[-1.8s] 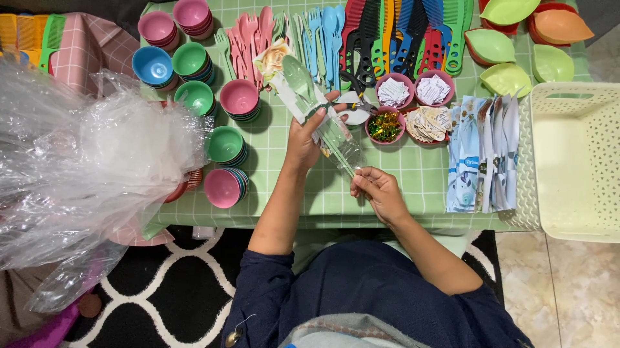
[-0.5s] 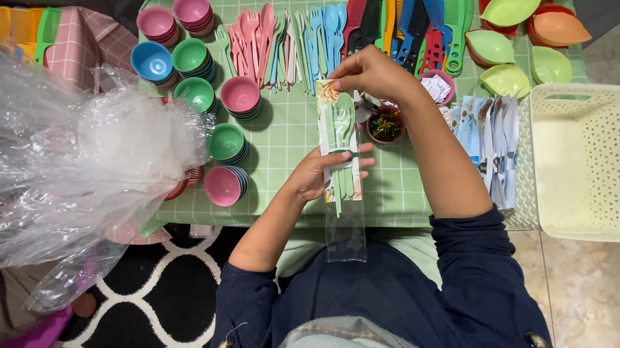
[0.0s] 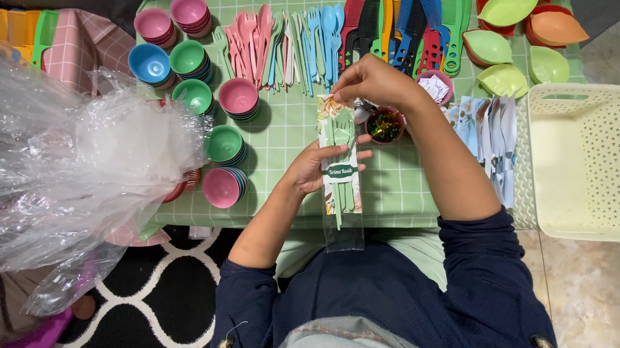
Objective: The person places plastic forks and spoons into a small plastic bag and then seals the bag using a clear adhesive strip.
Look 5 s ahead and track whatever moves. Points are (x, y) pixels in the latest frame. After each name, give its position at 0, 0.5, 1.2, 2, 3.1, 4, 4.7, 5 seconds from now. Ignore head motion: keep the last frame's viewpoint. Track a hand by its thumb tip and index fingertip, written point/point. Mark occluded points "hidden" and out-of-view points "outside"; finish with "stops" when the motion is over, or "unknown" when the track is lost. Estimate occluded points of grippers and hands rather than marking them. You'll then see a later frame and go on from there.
green plastic cutlery set on floral card: (339, 158) (339, 154) (343, 124) (338, 123) (338, 105) (340, 116) (332, 110) (331, 107)
small clear plastic bag: (342, 177) (339, 160) (343, 129) (338, 128) (338, 108) (340, 116) (333, 114) (332, 110)
left hand: (348, 148)/(358, 130) (351, 137)/(365, 118) (359, 95)/(365, 85) (352, 90)/(363, 88) (350, 104)/(358, 95) (349, 138)/(349, 114) (337, 126)/(336, 116) (337, 121)/(336, 111)
right hand: (334, 97)/(331, 98) (341, 95)/(336, 98) (347, 77)/(351, 67) (352, 62)/(352, 63) (354, 64)/(351, 57) (353, 101)/(354, 101) (392, 169)/(387, 136) (378, 183)/(381, 143)

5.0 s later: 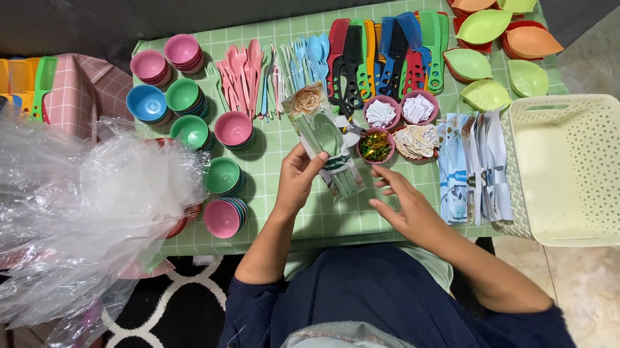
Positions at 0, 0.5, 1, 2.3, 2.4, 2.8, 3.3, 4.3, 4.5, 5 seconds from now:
green plastic cutlery set on floral card: (323, 138) (318, 144) (333, 158) (339, 166) (339, 166) (339, 157) (341, 139) (334, 142) (335, 147) (331, 147)
small clear plastic bag: (324, 141) (318, 144) (333, 155) (338, 163) (339, 164) (339, 156) (341, 140) (334, 144) stops
thin adhesive backing strip: hidden hidden hidden (307, 154) (309, 152) (314, 144) (313, 144) (310, 148) (312, 159) (318, 183)
left hand: (329, 151)/(327, 141) (287, 129)/(276, 111) (318, 144)/(311, 133) (316, 149)/(307, 146) (317, 149)/(309, 140) (335, 178)/(334, 156) (343, 185)/(340, 159) (312, 115)/(316, 113) (311, 114)/(318, 116) (328, 134)/(318, 115)
right hand: (374, 206)/(373, 168) (345, 193)/(346, 186) (352, 178)/(355, 159) (358, 135)/(372, 131) (357, 134)/(357, 133) (350, 131)/(350, 126) (359, 98)/(355, 97) (340, 116)/(335, 114) (342, 110)/(336, 109) (343, 117)/(343, 117)

